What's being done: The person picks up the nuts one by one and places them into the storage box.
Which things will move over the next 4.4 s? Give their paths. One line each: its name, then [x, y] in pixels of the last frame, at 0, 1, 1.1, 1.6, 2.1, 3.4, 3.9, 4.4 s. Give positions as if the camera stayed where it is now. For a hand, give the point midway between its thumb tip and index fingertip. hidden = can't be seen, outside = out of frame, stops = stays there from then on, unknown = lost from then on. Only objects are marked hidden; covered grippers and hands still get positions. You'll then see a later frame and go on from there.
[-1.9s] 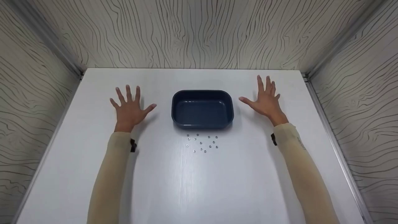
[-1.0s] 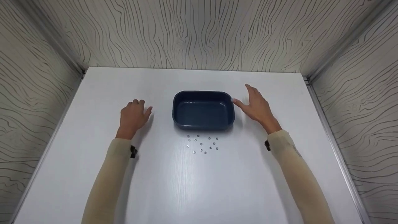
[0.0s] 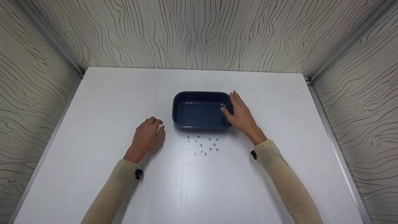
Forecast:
left hand: [167, 130] [187, 145] [190, 146] [193, 152] [192, 155] [192, 155] [194, 154] [197, 152]

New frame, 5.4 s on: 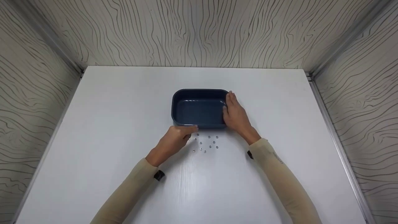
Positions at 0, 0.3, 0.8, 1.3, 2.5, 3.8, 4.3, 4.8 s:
small silver hex nut: hidden hidden [200, 115] [200, 109] [198, 104] [204, 114] stops
left hand: [199, 136] [201, 132] [203, 125] [204, 116] [202, 109] [200, 106] [209, 116] [210, 136]

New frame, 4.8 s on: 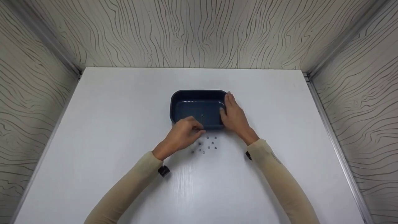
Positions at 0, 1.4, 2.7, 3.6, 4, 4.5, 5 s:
small silver hex nut: [193, 152] hidden hidden hidden hidden [199, 139] [196, 127]
left hand: [209, 136] [198, 154] [195, 158] [196, 157] [200, 157] [201, 146] [200, 133]

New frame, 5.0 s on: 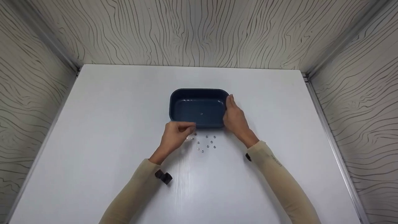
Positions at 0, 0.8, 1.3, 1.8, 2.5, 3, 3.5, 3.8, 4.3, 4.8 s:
small silver hex nut: [195, 126] [192, 112] [193, 106] [191, 105] hidden hidden hidden hidden hidden hidden
left hand: [199, 132] [196, 117] [197, 111] [196, 109] [195, 109] [202, 116] [200, 127] [198, 135] [193, 141] [190, 144]

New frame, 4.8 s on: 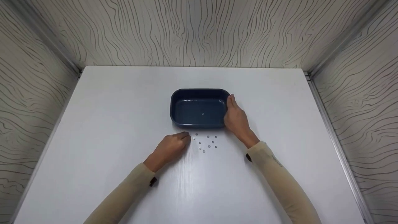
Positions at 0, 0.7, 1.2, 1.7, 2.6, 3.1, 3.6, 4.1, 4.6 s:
small silver hex nut: hidden hidden hidden hidden [190, 135] [190, 127] [193, 122] [194, 114] [194, 107]
left hand: [192, 144] [192, 145] [191, 146] [190, 146] [193, 146] [196, 135] [197, 127] [196, 118] [196, 111]

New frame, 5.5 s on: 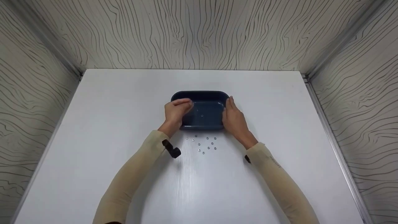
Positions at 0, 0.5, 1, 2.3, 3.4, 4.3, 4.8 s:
small silver hex nut: [192, 103] [210, 112] stops
left hand: [196, 108] [197, 109] [200, 121] [193, 144] [190, 144] [190, 148] [191, 147]

